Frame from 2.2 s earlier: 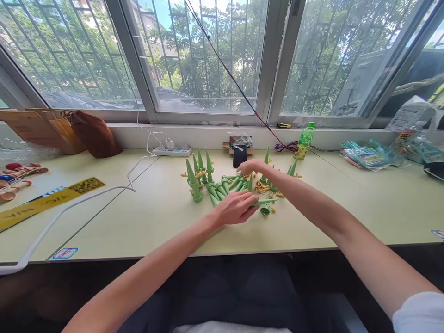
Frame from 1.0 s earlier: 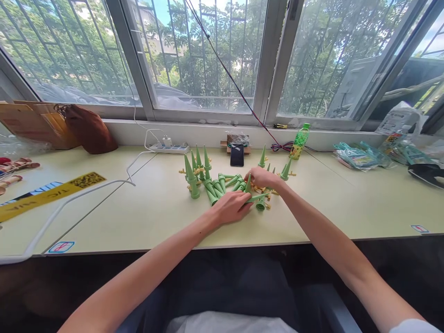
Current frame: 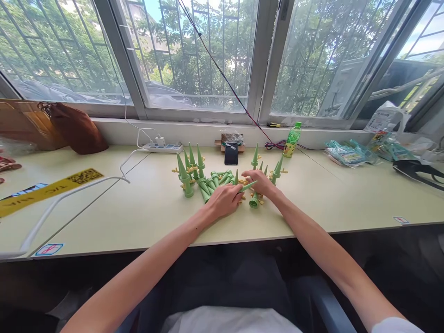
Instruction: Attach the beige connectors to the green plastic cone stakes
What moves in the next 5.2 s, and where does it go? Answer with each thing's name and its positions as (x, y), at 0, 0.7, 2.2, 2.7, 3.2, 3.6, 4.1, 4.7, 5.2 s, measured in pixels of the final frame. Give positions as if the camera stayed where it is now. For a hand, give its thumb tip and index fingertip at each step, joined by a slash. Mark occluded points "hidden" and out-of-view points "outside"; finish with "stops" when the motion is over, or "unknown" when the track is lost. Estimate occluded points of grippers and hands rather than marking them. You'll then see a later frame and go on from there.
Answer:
green plastic cone stake: (245, 188) (234, 175) (235, 177) (237, 174) (237, 170) (231, 168) (229, 167) stops
left hand: (242, 193)/(241, 194) (238, 182)/(235, 186) (239, 183)/(235, 188) (240, 180)/(236, 184) (242, 176)/(239, 178) (236, 171)/(231, 180) (237, 171)/(233, 177) (236, 169)/(232, 175) (233, 170)/(234, 171)
right hand: (249, 180)/(241, 177) (245, 180)/(240, 177) (243, 187)/(243, 184) (242, 180)/(240, 180) (246, 170)/(243, 169) (245, 173)/(242, 171) stops

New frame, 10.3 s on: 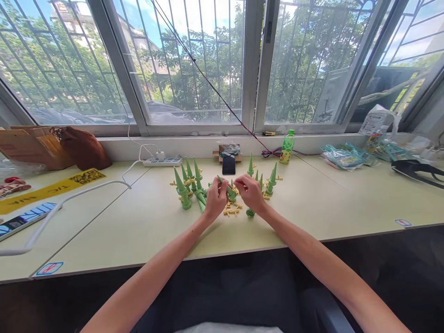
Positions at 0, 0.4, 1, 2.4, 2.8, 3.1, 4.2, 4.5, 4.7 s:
green plastic cone stake: (221, 181) (222, 182) (220, 182) (227, 183) (227, 182) (231, 184) (237, 191) (236, 189) (235, 188)
left hand: (227, 181)/(226, 186) (228, 183)/(227, 186) (225, 180)/(225, 184) (232, 185)/(232, 186) (230, 184)/(231, 183) (231, 187)/(233, 182) (238, 189)/(233, 181) (236, 191)/(236, 184) (237, 191)/(236, 183)
right hand: (236, 182)/(234, 186) (234, 182)/(234, 187) (231, 184)/(232, 189) (234, 182)/(237, 190) (235, 181)/(238, 188) (236, 180)/(242, 190) stops

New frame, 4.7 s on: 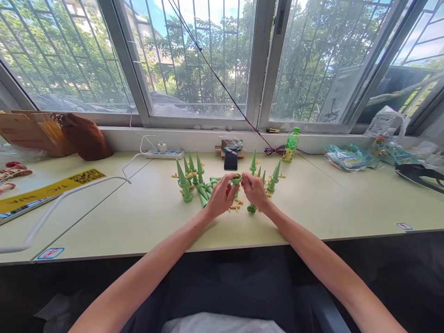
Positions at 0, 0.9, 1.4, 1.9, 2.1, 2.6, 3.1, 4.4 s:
left hand: (238, 187)/(238, 178) (231, 175)/(239, 199) (238, 181)/(237, 190) (242, 187)/(241, 184) (241, 188)/(240, 186) (241, 189)/(242, 183) (236, 189)/(243, 179) (240, 188)/(238, 181)

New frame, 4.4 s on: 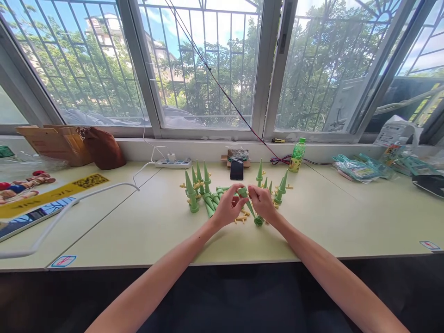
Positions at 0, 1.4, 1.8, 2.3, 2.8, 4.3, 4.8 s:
green plastic cone stake: (246, 198) (244, 193) (247, 195) (243, 193) (244, 193) (244, 194) (248, 189)
left hand: (248, 198)/(246, 190) (239, 183)/(244, 203) (245, 190)/(246, 194) (249, 201)/(247, 189) (245, 202)/(245, 186) (247, 200)/(245, 190) (248, 194)/(242, 190)

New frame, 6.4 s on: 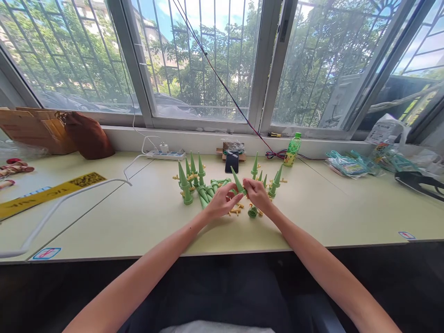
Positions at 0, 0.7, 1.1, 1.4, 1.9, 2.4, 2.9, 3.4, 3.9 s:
left hand: (244, 195)/(239, 195) (239, 195)/(246, 190) (241, 191)/(237, 198) (242, 189)/(238, 197) (243, 188)/(240, 194) (243, 191)/(238, 196) (244, 192)/(239, 196) (243, 188)/(241, 192) (240, 184)/(238, 192)
right hand: (243, 179)/(250, 191) (242, 179)/(249, 191) (240, 181)/(248, 193) (240, 182)/(248, 195) (240, 183)/(247, 194) (241, 182)/(250, 193) (241, 182)/(249, 194) (241, 181)/(249, 193) (237, 187)/(249, 195)

